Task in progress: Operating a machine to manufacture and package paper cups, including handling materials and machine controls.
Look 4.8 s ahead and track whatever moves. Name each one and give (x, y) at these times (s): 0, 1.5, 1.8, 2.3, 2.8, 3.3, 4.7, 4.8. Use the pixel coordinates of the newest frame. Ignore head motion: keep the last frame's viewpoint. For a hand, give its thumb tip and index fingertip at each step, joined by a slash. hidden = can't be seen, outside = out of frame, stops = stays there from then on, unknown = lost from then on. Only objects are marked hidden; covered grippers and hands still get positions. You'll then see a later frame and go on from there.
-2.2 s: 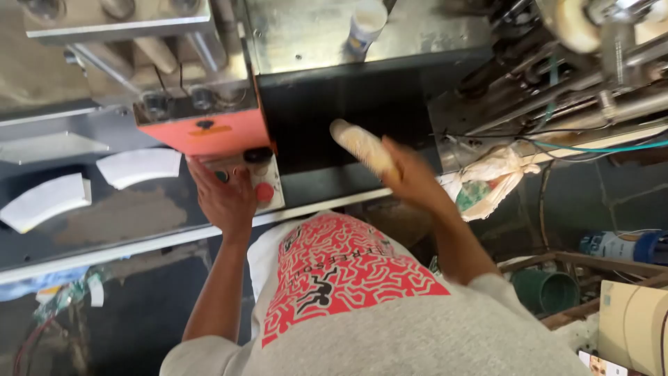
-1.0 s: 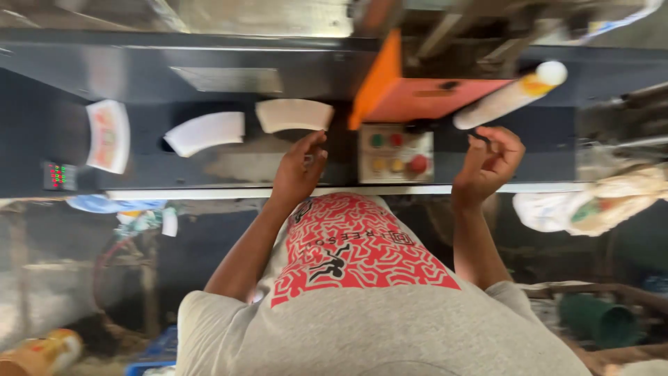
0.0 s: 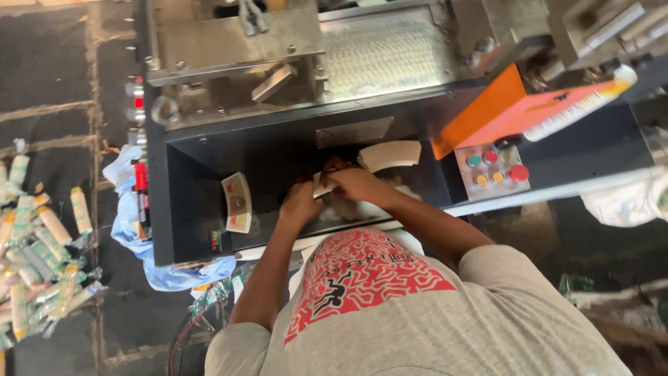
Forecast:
stack of curved white paper blanks: (323, 185) (322, 172) stops
thin bundle of white paper blanks: hidden (371, 93) (361, 148) (373, 147) hidden hidden hidden hidden
left hand: (319, 199)/(313, 180) (350, 104)/(355, 76) (371, 159)/(356, 124) (372, 154)/(357, 138) outside outside/(173, 5) (308, 191)/(303, 161) (306, 193)/(302, 168)
right hand: (335, 193)/(324, 182) (386, 102)/(372, 77) (389, 157)/(377, 134) (388, 151)/(401, 129) (383, 180)/(405, 159) (394, 178)/(411, 163) (329, 177)/(308, 173) (328, 180)/(313, 175)

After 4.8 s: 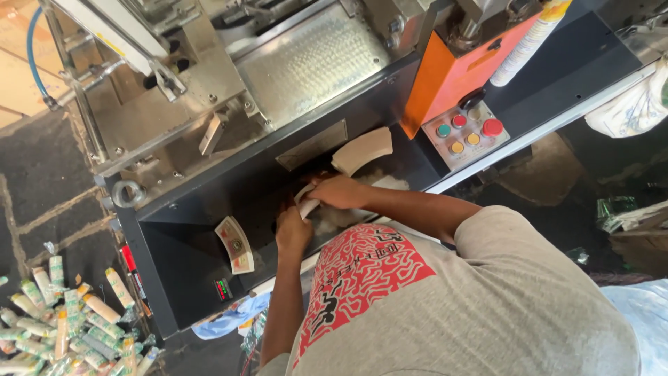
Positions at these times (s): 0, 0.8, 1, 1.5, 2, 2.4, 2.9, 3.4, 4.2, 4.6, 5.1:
stack of curved white paper blanks: (306, 200) (327, 205) (327, 205) (327, 205) (327, 205) (325, 195) (324, 215) (322, 211) (322, 211) (322, 211) (325, 207)
thin bundle of white paper blanks: hidden (336, 126) (342, 129) (342, 132) (369, 180) hidden hidden hidden hidden hidden hidden
thin bundle of white paper blanks: hidden hidden hidden hidden hidden hidden hidden (319, 132) (338, 171) (355, 167) hidden
left hand: (304, 220)/(294, 198) (328, 144)/(318, 108) (344, 149)/(331, 114) (335, 142)/(339, 122) (361, 189)/(349, 182) (317, 205)/(304, 195) (322, 226)/(315, 213) (311, 152)/(299, 118) (346, 184)/(326, 151) (349, 178)/(337, 162) (330, 226)/(311, 206)
right hand: (320, 202)/(305, 202) (356, 133)/(331, 104) (361, 143)/(338, 110) (363, 133)/(350, 116) (376, 183)/(378, 157) (346, 196)/(343, 171) (334, 217)/(321, 209) (346, 145)/(313, 111) (366, 171)/(347, 152) (359, 173)/(363, 145) (342, 224)/(331, 201)

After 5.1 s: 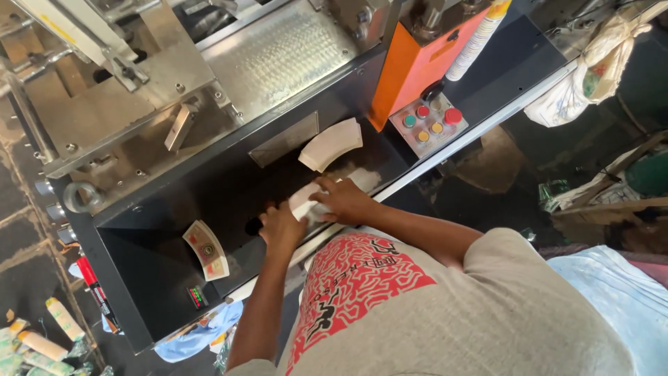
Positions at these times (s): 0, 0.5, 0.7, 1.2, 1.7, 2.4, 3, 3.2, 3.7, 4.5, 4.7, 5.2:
stack of curved white paper blanks: (331, 144) (331, 144) (331, 144) (331, 144) (331, 144) (332, 156) (310, 188) (309, 185) (313, 198) (307, 201) (312, 205) (304, 201)
stack of curved white paper blanks: (307, 202) (298, 181) (274, 132) (286, 121) (328, 182) (331, 161) hidden hidden hidden hidden hidden hidden
left hand: (308, 221)/(286, 202) (298, 192)/(288, 162) (281, 135)/(269, 96) (283, 134)/(283, 109) (314, 187)/(310, 180) (314, 170)/(302, 170) (315, 218)/(281, 171) (316, 210)/(280, 166) (333, 211)/(302, 179) (317, 226)/(286, 183) (318, 227)/(292, 186) (314, 223)/(290, 191)
right hand: (320, 218)/(308, 196) (321, 178)/(303, 160) (314, 118)/(281, 87) (311, 120)/(292, 102) (342, 186)/(344, 156) (340, 148)/(368, 127) (322, 203)/(310, 158) (322, 201)/(312, 157) (323, 225)/(307, 159) (323, 216)/(310, 171) (326, 217)/(311, 179) (317, 220)/(296, 186)

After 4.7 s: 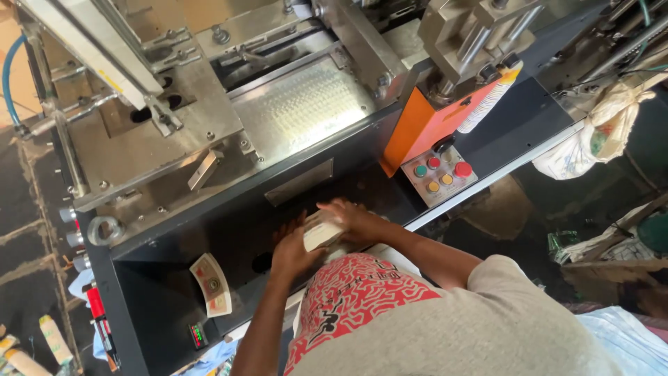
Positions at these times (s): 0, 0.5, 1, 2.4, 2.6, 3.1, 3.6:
stack of curved white paper blanks: (323, 231) (315, 226) (315, 236) (325, 221) (307, 195) hidden hidden
left hand: (326, 253)/(302, 212) (323, 249)/(300, 217) (320, 252)/(302, 222) (323, 242)/(296, 192) (313, 223)/(264, 171) unknown
right hand: (335, 243)/(321, 205) (327, 246)/(307, 211) (325, 256)/(301, 211) (341, 236)/(333, 185) (343, 221)/(341, 187) (342, 210)/(342, 199) (337, 214)/(336, 204)

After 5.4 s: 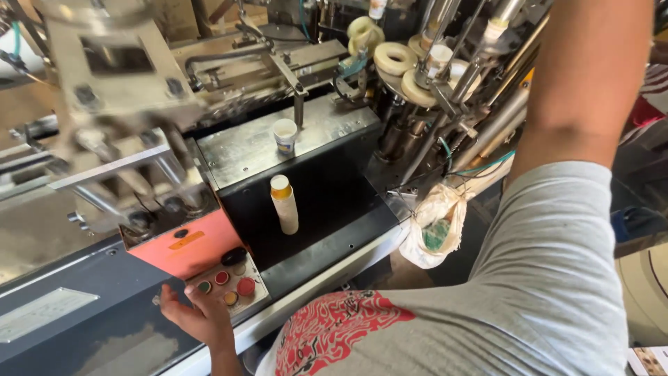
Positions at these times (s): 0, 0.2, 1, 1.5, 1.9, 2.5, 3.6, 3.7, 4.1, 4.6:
tall stack of printed paper cups: hidden hidden (301, 258) (285, 243) (277, 244) (282, 240) (269, 212) (266, 214) (254, 226) (254, 226)
blue and white paper cup: (285, 134) (285, 134) (285, 134) (285, 134) (285, 134) (285, 134) (285, 134) (285, 134) (285, 134) (226, 164)
left hand: (193, 289)/(168, 287) (214, 278)/(178, 265) (299, 307)/(311, 287) (286, 317)/(292, 287) (283, 316)/(253, 286) (278, 300)/(256, 264) (273, 288)/(267, 271) (273, 288)/(268, 272) (273, 287)/(270, 274) (276, 289)/(274, 274)

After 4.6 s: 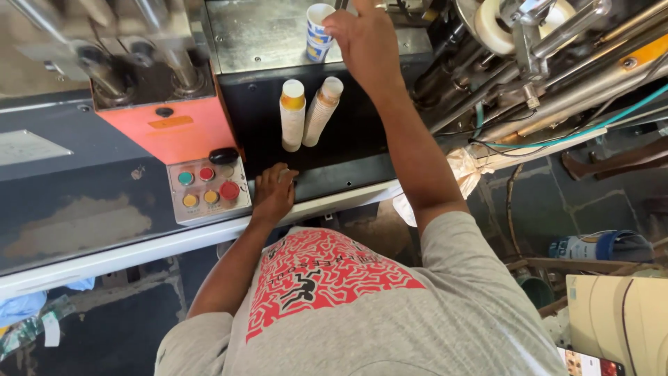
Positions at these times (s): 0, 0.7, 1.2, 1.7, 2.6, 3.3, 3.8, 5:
blue and white paper cup: (319, 23) (329, 70) (336, 90) (357, 78) stops
clear green-printed plastic sleeve: hidden hidden hidden hidden hidden hidden (396, 202) (288, 170)
clear green-printed plastic sleeve: hidden hidden hidden hidden hidden hidden (404, 200) (473, 152)
left hand: (292, 186)/(296, 171) (295, 184)/(298, 172) (263, 261)/(259, 251) unknown
right hand: (324, 26)/(329, 20) (321, 80)/(337, 68) (329, 97)/(344, 73) (341, 201)/(354, 179) (392, 202)/(394, 199) (405, 195)/(409, 192) (402, 205)/(398, 194) (512, 135)/(507, 131)

